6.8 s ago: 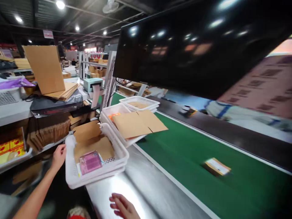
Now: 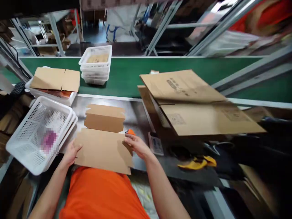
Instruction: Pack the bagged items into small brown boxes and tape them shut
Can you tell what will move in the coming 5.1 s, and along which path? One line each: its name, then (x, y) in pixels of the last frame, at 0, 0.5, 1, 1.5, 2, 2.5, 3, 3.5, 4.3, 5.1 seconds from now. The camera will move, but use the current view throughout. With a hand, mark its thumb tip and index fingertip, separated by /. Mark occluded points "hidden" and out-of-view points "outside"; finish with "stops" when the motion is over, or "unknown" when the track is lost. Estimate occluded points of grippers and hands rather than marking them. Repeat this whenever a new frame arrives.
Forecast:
small brown die-cut cardboard box: (104, 141) (94, 142) (93, 140) (91, 138) (92, 137) (92, 135) (92, 137) (93, 138) (92, 135) (92, 134)
right hand: (122, 140)/(122, 136) (113, 160)/(114, 152) unknown

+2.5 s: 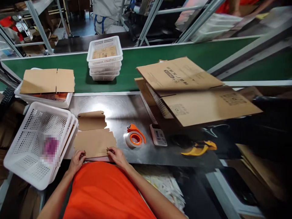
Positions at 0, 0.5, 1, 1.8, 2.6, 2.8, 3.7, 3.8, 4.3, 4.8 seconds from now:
left hand: (84, 156)/(85, 154) (86, 161)/(88, 159) (85, 159)/(89, 155) (85, 157)/(83, 147) (82, 151)/(83, 149) (83, 150)/(84, 149) (86, 152)/(79, 140) (86, 152)/(78, 140) (88, 153)/(79, 141) (89, 154)/(80, 142)
right hand: (109, 152)/(106, 151) (110, 151)/(109, 152) (110, 158)/(109, 154) (108, 153)/(105, 149) (107, 151)/(103, 147) (107, 149)/(104, 147) (113, 156)/(111, 155) (113, 155)/(109, 151) (114, 154)/(112, 134) (112, 147)/(113, 134)

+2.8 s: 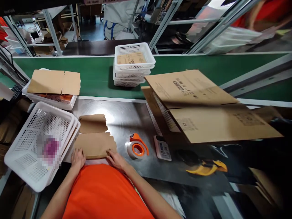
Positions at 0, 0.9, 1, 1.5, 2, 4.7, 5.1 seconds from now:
small brown die-cut cardboard box: (94, 139) (97, 144) stops
left hand: (83, 154)/(83, 152) (85, 156)/(79, 143) (85, 156)/(78, 143) (87, 158)/(79, 144) (88, 158)/(80, 145) (84, 147)/(86, 144) (84, 147)/(86, 142)
right hand: (107, 156)/(104, 153) (113, 163)/(110, 163) (113, 162)/(109, 158) (113, 161)/(113, 140) (112, 154)/(114, 140) (110, 136)/(110, 138) (112, 138)/(110, 137)

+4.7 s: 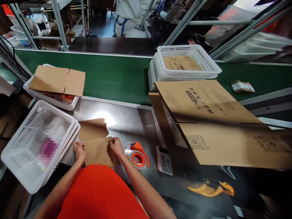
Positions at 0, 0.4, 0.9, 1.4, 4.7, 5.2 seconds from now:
left hand: (82, 149)/(84, 146) (82, 149)/(85, 144) (84, 149)/(85, 139) (84, 150)/(86, 145) (119, 130)/(114, 141) (115, 129)/(112, 137)
right hand: (110, 141)/(110, 142) (112, 143)/(109, 141) (110, 142)/(108, 137) (110, 143)/(110, 144) (114, 157)/(116, 144) (114, 156)/(120, 148)

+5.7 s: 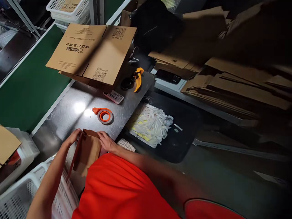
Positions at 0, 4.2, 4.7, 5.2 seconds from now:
small brown die-cut cardboard box: (86, 153) (87, 155) (93, 155) (89, 160)
right hand: (99, 140)/(95, 134) (91, 141)/(91, 136) (97, 142)/(98, 138) (97, 141)/(101, 139)

